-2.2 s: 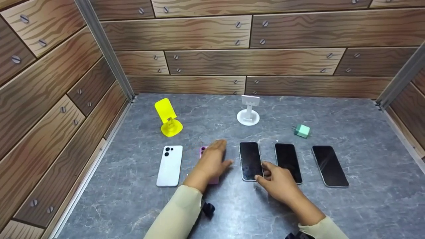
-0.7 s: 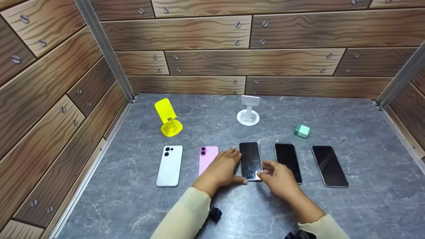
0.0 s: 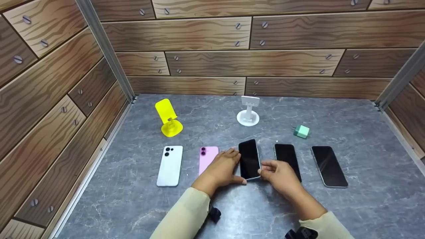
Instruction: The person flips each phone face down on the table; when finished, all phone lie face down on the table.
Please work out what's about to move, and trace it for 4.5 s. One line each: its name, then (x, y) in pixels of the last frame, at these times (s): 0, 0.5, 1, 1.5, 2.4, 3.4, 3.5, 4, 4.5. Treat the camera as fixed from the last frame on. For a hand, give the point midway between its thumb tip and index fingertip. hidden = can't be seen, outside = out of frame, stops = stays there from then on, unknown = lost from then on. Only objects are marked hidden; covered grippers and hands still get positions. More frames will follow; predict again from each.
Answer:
left hand: (249, 169) (249, 169) (252, 161) (247, 141) (248, 146) (247, 144) (247, 143) (245, 143) (244, 145)
right hand: (264, 169) (262, 172) (263, 172) (262, 171) (260, 173) (250, 178) (251, 179) (256, 176) (258, 175)

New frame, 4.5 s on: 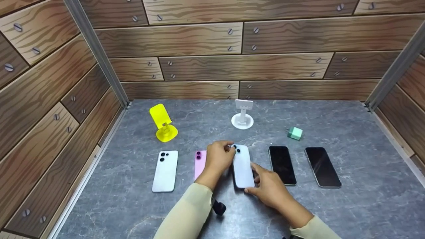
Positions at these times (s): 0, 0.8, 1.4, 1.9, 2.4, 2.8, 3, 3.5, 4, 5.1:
left hand: (239, 148) (241, 159) (240, 164) (240, 164) (240, 165) (240, 166) (240, 166) (242, 168) stops
right hand: (253, 178) (254, 176) (255, 178) (255, 177) (256, 178) (255, 178) (255, 178) (255, 178) (262, 172) (296, 175)

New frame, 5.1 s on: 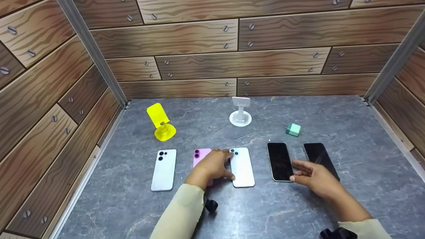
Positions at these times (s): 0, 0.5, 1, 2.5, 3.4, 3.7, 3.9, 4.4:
left hand: (240, 167) (241, 164) (263, 157) (278, 170) (278, 170) (281, 170) (281, 160) (276, 140)

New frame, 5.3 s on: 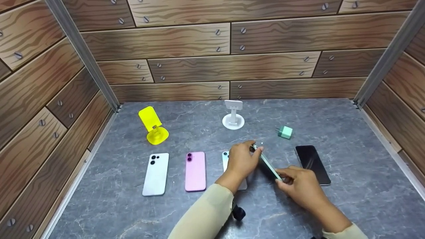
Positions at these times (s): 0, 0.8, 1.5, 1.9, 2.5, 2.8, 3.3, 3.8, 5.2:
mint green phone: (268, 165) (268, 164) (270, 163) (274, 165) (276, 167) (277, 168) stops
left hand: (263, 146) (263, 148) (264, 147) (267, 149) (268, 155) (269, 159) (272, 164) (275, 170) (274, 171)
right hand: (279, 177) (277, 181) (285, 173) (286, 176) (286, 178) stops

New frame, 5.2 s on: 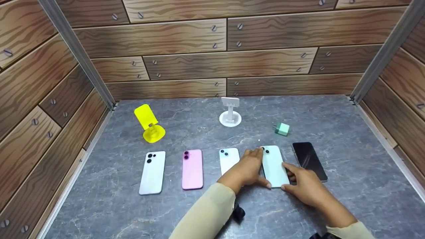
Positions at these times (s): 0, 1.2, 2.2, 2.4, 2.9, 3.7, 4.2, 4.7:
left hand: (271, 167) (273, 170) (273, 170) (274, 170) (274, 170) (303, 162) (309, 168) (309, 171)
right hand: (285, 177) (300, 168) (327, 171) (324, 171) stops

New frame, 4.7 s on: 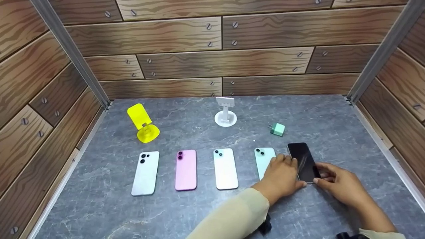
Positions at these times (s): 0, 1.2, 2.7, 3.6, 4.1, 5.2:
left hand: (304, 172) (302, 176) (295, 143) (297, 148) stops
right hand: (316, 173) (321, 172) (318, 173) (317, 178) (312, 181) (317, 179)

